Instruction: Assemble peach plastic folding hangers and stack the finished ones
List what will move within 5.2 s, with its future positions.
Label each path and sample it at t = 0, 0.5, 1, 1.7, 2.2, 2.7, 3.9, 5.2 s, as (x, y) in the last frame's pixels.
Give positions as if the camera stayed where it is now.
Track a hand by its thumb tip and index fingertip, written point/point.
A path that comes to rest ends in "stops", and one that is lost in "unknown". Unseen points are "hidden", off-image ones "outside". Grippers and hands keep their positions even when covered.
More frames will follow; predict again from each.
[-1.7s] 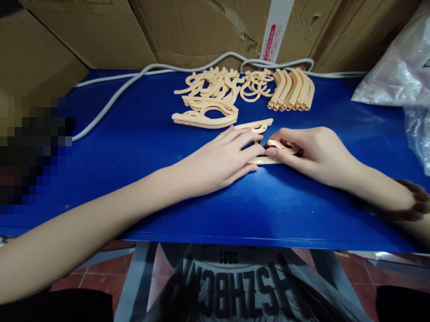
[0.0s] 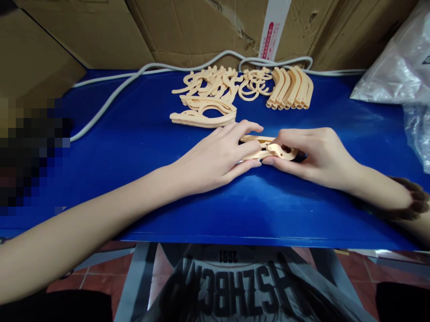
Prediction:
peach plastic hanger arm: (257, 156) (256, 157) (258, 160) (263, 178) (261, 182) (261, 181) (263, 170) (265, 161)
peach plastic hanger body: (253, 140) (252, 142) (252, 143) (264, 146) (260, 146) (256, 146) (255, 147) (253, 141)
peach plastic hanger hook: (282, 152) (282, 154) (282, 161) (295, 188) (293, 193) (294, 191) (288, 177) (294, 168)
left hand: (256, 159)/(255, 157) (256, 162)/(258, 156) (258, 164)/(263, 159) (257, 160)/(263, 164) (254, 161)/(261, 170) (252, 159)/(256, 166) (263, 163)/(260, 171) (261, 159)/(250, 173)
right hand: (261, 159)/(289, 159) (261, 162)/(291, 161) (264, 165)/(276, 166) (271, 185)/(280, 186) (268, 191)/(279, 190) (268, 192)/(280, 188) (267, 178)/(271, 173) (272, 167)/(276, 165)

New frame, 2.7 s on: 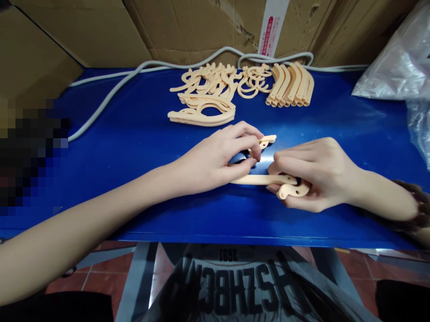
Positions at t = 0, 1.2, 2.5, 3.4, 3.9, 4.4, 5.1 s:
peach plastic hanger arm: (261, 180) (262, 168) (264, 160) (260, 152) (258, 153) (258, 147) (259, 149)
peach plastic hanger body: (255, 144) (254, 145) (252, 139) (249, 135) (247, 136) (246, 131) (247, 133)
peach plastic hanger hook: (294, 190) (288, 176) (294, 166) (283, 145) (283, 153) (280, 142) (282, 145)
left hand: (251, 158)/(255, 165) (262, 161)/(259, 169) (261, 157)/(249, 172) (261, 157)/(247, 167) (258, 158)/(238, 169) (259, 153)/(243, 164) (260, 155)/(245, 165)
right hand: (267, 191)/(280, 187) (266, 177)/(271, 172) (272, 165)/(276, 163) (260, 156)/(280, 152) (261, 160)/(268, 157) (262, 148)/(264, 138) (261, 150)/(266, 140)

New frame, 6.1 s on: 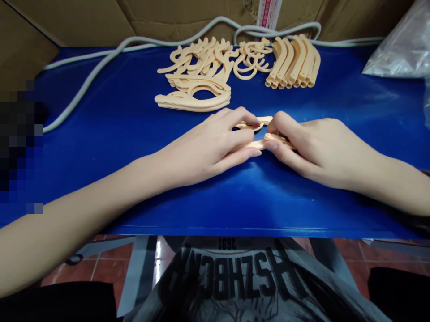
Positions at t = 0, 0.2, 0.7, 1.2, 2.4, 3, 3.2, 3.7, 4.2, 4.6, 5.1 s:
left hand: (261, 151)/(245, 160) (259, 150)/(242, 161) (257, 150)/(238, 161) (259, 150)/(238, 161) (248, 158)/(245, 157) (252, 157)/(245, 158) stops
right hand: (261, 144)/(266, 141) (261, 143)/(267, 144) (260, 142)/(268, 139) (263, 149)/(268, 142) (261, 149)/(262, 139) (259, 151)/(267, 144) (258, 150)/(260, 136) (259, 151)/(263, 140) (261, 152)/(273, 151) (267, 156)/(272, 151) (267, 158)/(276, 152)

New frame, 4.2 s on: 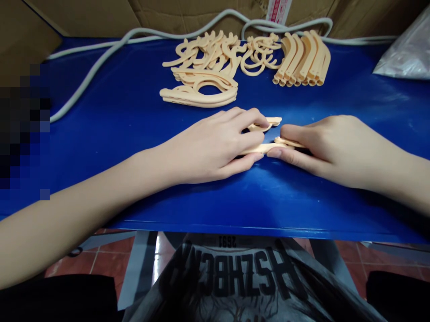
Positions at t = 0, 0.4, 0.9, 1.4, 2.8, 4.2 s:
right hand: (268, 151)/(278, 151) (274, 155)/(277, 150) (275, 157)/(281, 151) (273, 161)/(282, 153) (274, 161)/(281, 154) (273, 160)/(286, 156)

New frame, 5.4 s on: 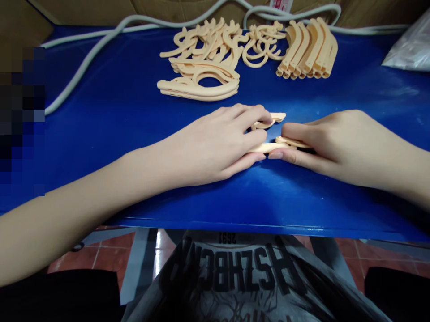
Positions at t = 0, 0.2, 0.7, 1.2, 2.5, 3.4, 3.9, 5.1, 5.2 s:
peach plastic hanger arm: (263, 148) (263, 148) (263, 148) (264, 147) (266, 143) (267, 143) (270, 136) stops
peach plastic hanger hook: (293, 142) (293, 142) (293, 142) (293, 141) (298, 138) (298, 139) (302, 130) stops
left hand: (261, 153)/(257, 151) (261, 153)/(257, 152) (259, 156)/(257, 153) (261, 155)/(259, 153) (265, 151)/(263, 151) (266, 150)/(265, 150) (267, 144)/(263, 148) (267, 142)/(268, 143) (266, 142)/(267, 144)
right hand: (277, 157)/(281, 151) (276, 156)/(280, 150) (276, 157)/(288, 152) (280, 153)/(296, 151) (282, 152)/(293, 148) (283, 155)/(295, 147) (280, 150)/(297, 140) (279, 145)/(304, 142) (276, 147)/(304, 142)

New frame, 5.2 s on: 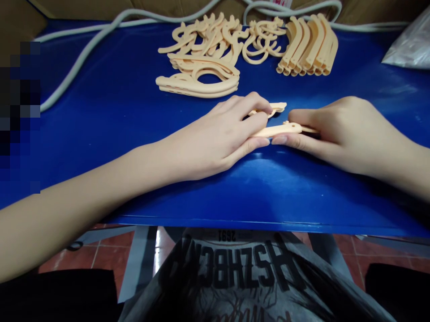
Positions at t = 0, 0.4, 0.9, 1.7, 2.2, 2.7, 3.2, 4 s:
peach plastic hanger hook: (304, 129) (302, 131) (301, 132) (302, 136) stops
left hand: (267, 139)/(267, 141) (266, 143)/(264, 143) (261, 146)/(260, 145) (260, 147)/(258, 148) (261, 149)/(261, 145) (260, 148)/(256, 148) (261, 147)/(259, 148) (261, 147)/(259, 146)
right hand: (277, 144)/(304, 140) (277, 144)/(296, 140) (271, 141)/(304, 141) (277, 152)/(309, 143) (276, 149)/(307, 142) (262, 146)/(305, 145) (265, 141)/(309, 143) (266, 141)/(310, 144)

